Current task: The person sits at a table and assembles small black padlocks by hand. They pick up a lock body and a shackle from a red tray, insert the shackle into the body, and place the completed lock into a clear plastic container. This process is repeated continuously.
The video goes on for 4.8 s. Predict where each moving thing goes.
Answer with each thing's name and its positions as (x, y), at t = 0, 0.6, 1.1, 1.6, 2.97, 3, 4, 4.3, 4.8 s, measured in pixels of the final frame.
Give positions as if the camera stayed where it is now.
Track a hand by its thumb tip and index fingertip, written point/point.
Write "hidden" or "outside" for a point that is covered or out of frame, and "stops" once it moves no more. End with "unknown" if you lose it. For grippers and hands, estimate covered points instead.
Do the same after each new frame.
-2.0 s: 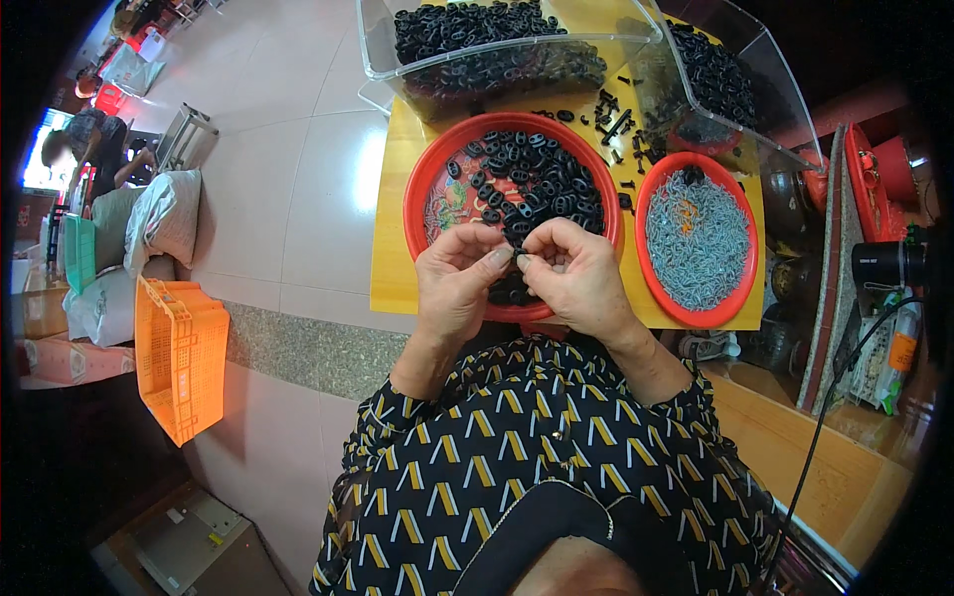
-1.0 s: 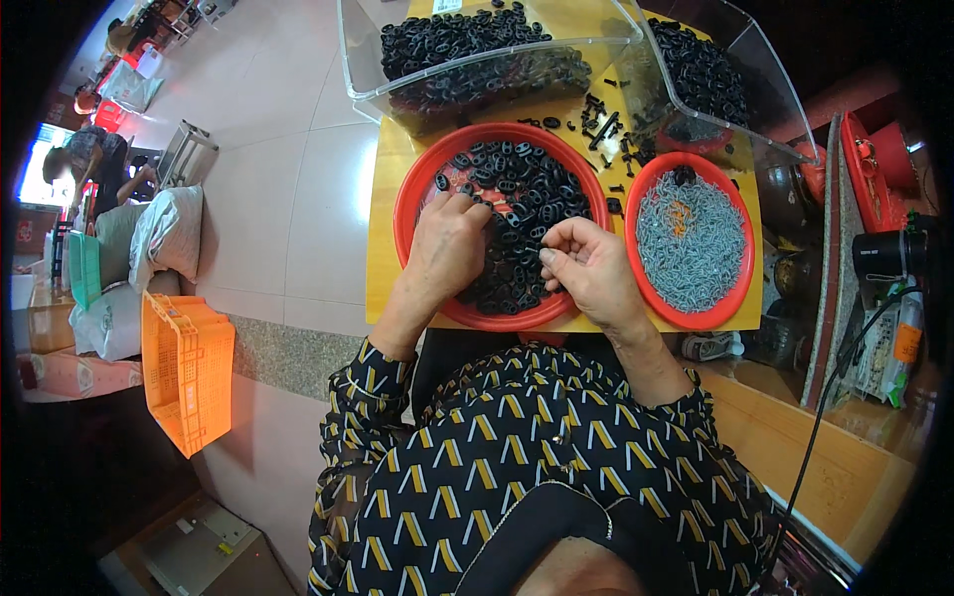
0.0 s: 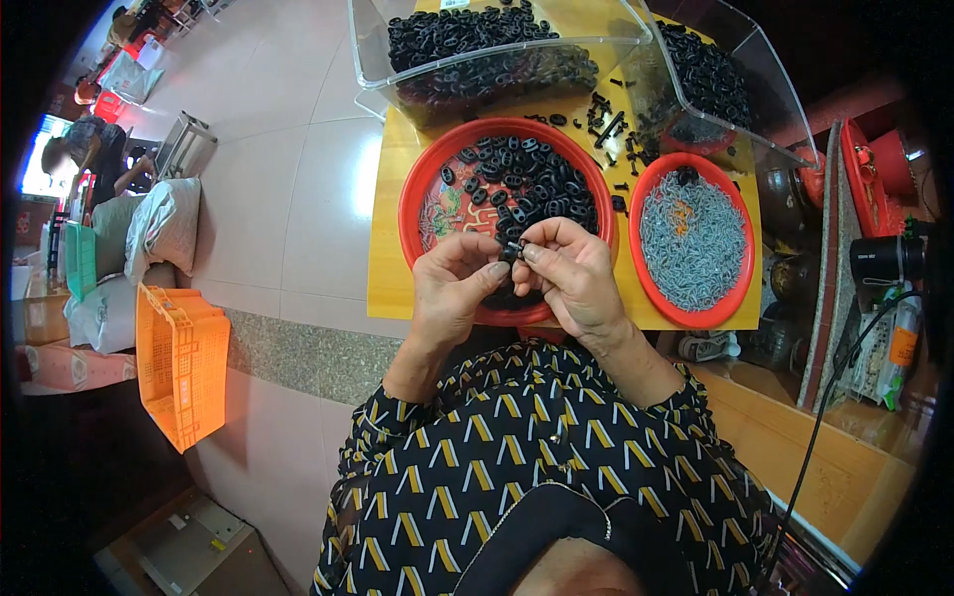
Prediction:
left hand: (504, 267)/(500, 245) (489, 268)/(497, 241) (499, 275)/(502, 246) (499, 277)/(504, 249) (496, 308)/(504, 291) (494, 322)/(504, 308) (431, 262)/(435, 244) (454, 228)/(456, 218) (474, 237)/(468, 212)
right hand: (532, 248)/(525, 238) (524, 261)/(523, 252) (520, 264)/(521, 256) (519, 266)/(515, 256) (580, 201)/(575, 210) (616, 167)/(606, 177) (528, 195)/(529, 190) stops

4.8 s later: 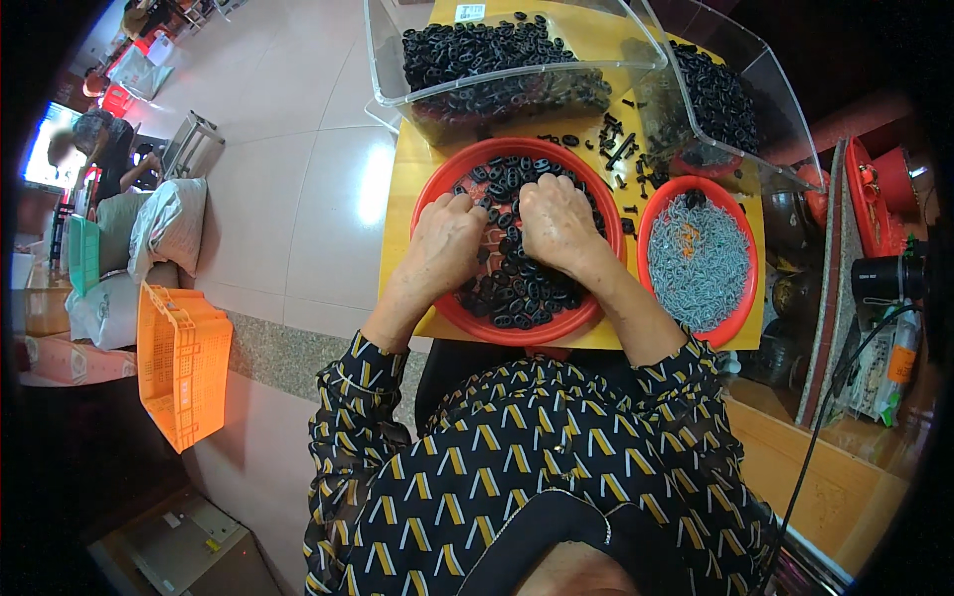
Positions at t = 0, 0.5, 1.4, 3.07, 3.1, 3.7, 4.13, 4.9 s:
small black shackle insert: hidden hidden (520, 261) (524, 277) (524, 277) (547, 261) (548, 265) (533, 265)
left hand: (484, 255)/(480, 230) (472, 227)/(469, 212) (493, 258)/(499, 263) (511, 277)/(514, 284) (511, 278)/(514, 285) (457, 247)/(451, 238) (479, 259)/(476, 248) (518, 289)/(522, 266)
right hand: (534, 219)/(537, 207) (545, 214)/(546, 207) (528, 265)/(520, 255) (526, 284)/(528, 280) (526, 283)/(529, 280) (549, 268)/(549, 262) (550, 271)/(549, 265) (546, 266)/(539, 258)

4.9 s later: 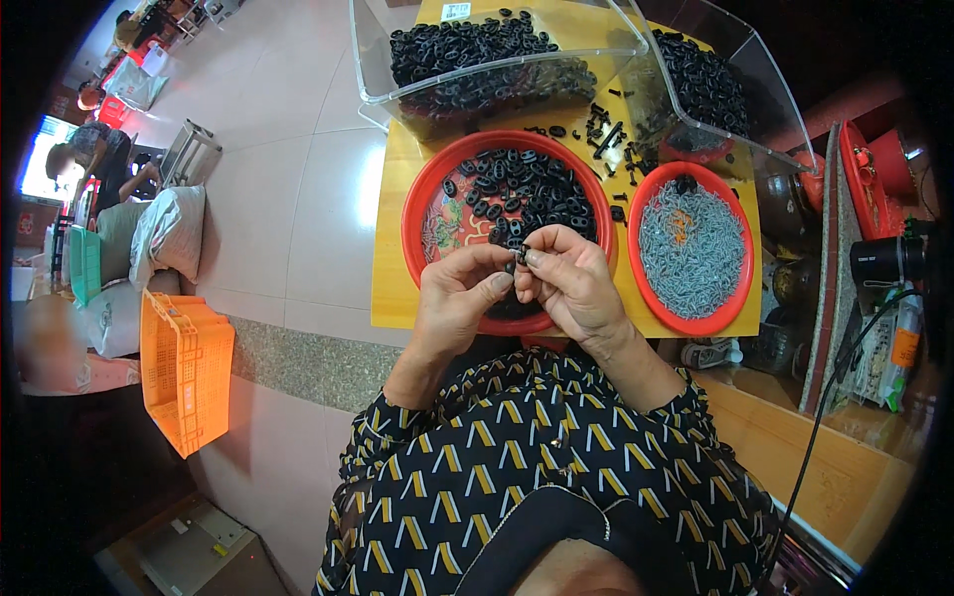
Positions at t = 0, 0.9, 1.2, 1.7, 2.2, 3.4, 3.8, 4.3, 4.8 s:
black oval lock body: (510, 267) (493, 269) (500, 272) (499, 277) (491, 271) (507, 283) (511, 287) (499, 275) hidden
left hand: (508, 278)/(511, 255) (491, 281)/(490, 254) (498, 283)/(497, 258) (498, 289)/(496, 259) (487, 283)/(489, 253) (508, 294)/(505, 265) (515, 295)/(510, 277) (499, 290)/(492, 258) (486, 290)/(480, 266)
right hand: (534, 254)/(528, 246) (526, 259)/(521, 253) (525, 256)/(520, 247) (531, 258)/(531, 249) (524, 272)/(524, 263) (521, 284)/(518, 276) (520, 287)/(520, 282) (525, 263)/(514, 267) (608, 191)/(602, 197)

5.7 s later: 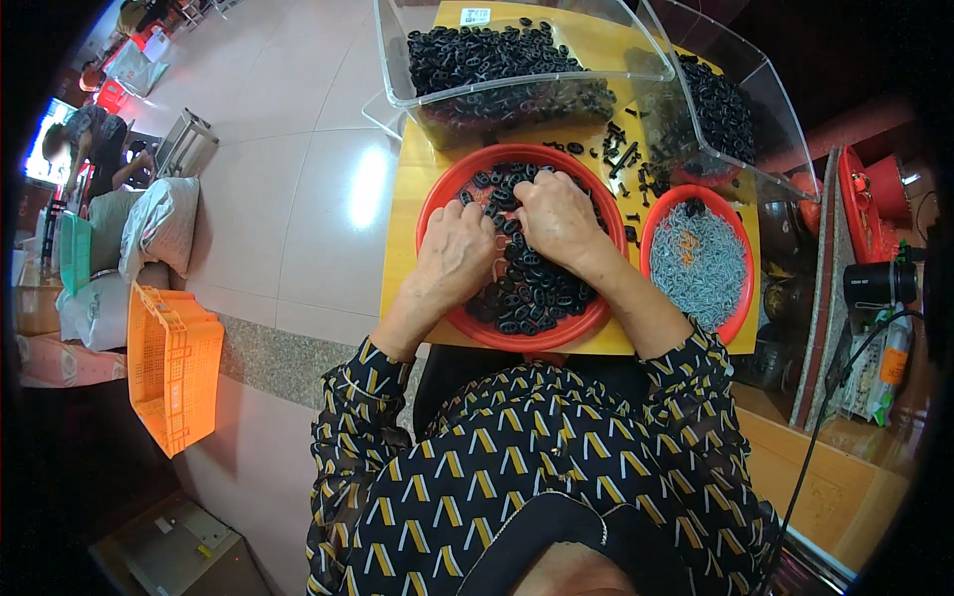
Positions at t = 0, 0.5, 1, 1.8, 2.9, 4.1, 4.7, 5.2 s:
black oval lock body: hidden hidden hidden hidden hidden (504, 282) (514, 287) (521, 292)
small black shackle insert: hidden hidden hidden (520, 277) (532, 260) (538, 280) (535, 286) (533, 287)
left hand: (499, 251)/(483, 236) (500, 253)/(496, 232) (484, 243)/(483, 235) (499, 266)/(489, 256) (516, 251)/(513, 248) (494, 283)/(503, 263) (511, 294)/(517, 272) (517, 301)/(521, 273)
right hand: (528, 211)/(528, 202) (532, 217)/(529, 200) (534, 228)/(540, 217) (527, 283)/(522, 271) (537, 265)/(536, 260) (540, 284)/(542, 278) (536, 291)/(540, 290) (533, 295)/(533, 289)

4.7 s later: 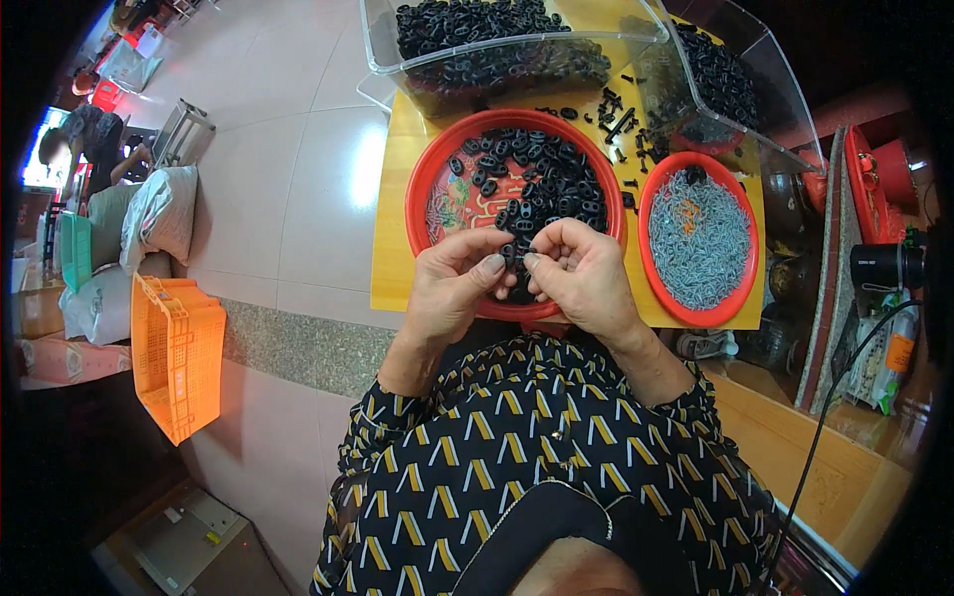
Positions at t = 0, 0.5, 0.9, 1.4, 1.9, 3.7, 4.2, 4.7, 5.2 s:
black oval lock body: (505, 253) (514, 259) (517, 268) (521, 265) (519, 262) hidden hidden hidden hidden
left hand: (502, 260)/(508, 237) (509, 268)/(513, 239) (511, 276)/(515, 250) (517, 275)/(522, 250) (517, 270)/(523, 245) (479, 222)/(473, 208) (461, 212)/(464, 205) (456, 214)/(457, 212) (476, 227)/(476, 230)
right hand: (528, 257)/(533, 256) (526, 261)/(525, 255) (527, 269)/(528, 260) (528, 267)/(532, 266) (523, 262)/(529, 263) (538, 182)/(527, 165) (533, 193)/(531, 182) (520, 221)/(513, 212) (486, 228)/(484, 235)

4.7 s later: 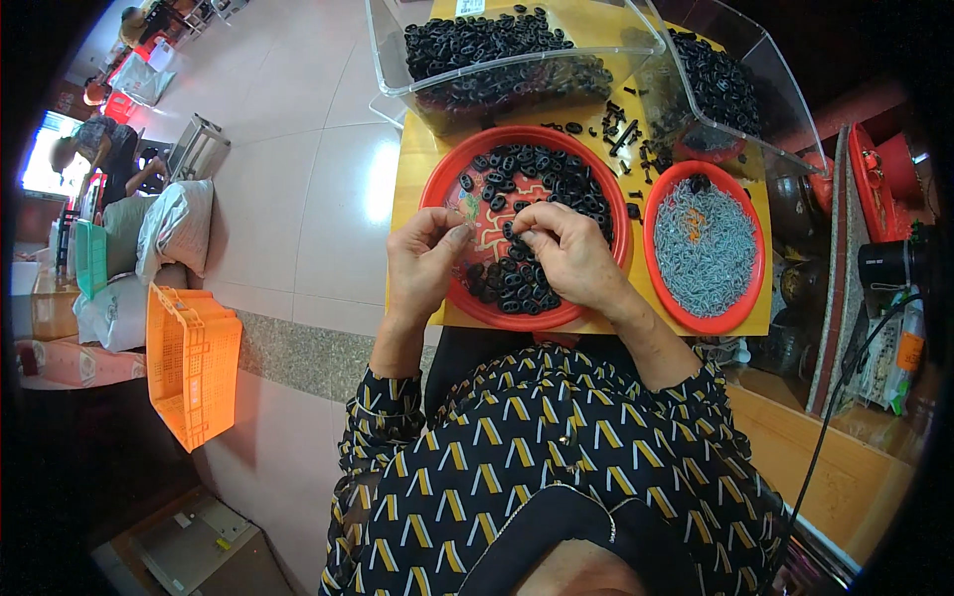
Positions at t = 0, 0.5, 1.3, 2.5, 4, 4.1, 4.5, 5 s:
small black shackle insert: (513, 231) (513, 233) (515, 237) (517, 248) (532, 242) (532, 242) (531, 246) (533, 254)
left hand: (466, 229)/(467, 227) (485, 241)/(485, 244) (482, 236)/(483, 230) (503, 254)/(503, 244) (509, 252)/(506, 239) (509, 255)/(506, 240) (515, 277)/(520, 253) (501, 272)/(504, 243)
right hand: (527, 235)/(520, 226) (494, 243)/(493, 249) (519, 241)/(514, 240) (522, 251)/(520, 254) (541, 244)/(535, 240) (542, 243)/(536, 239) (537, 248)/(532, 245) (537, 256)/(536, 254)

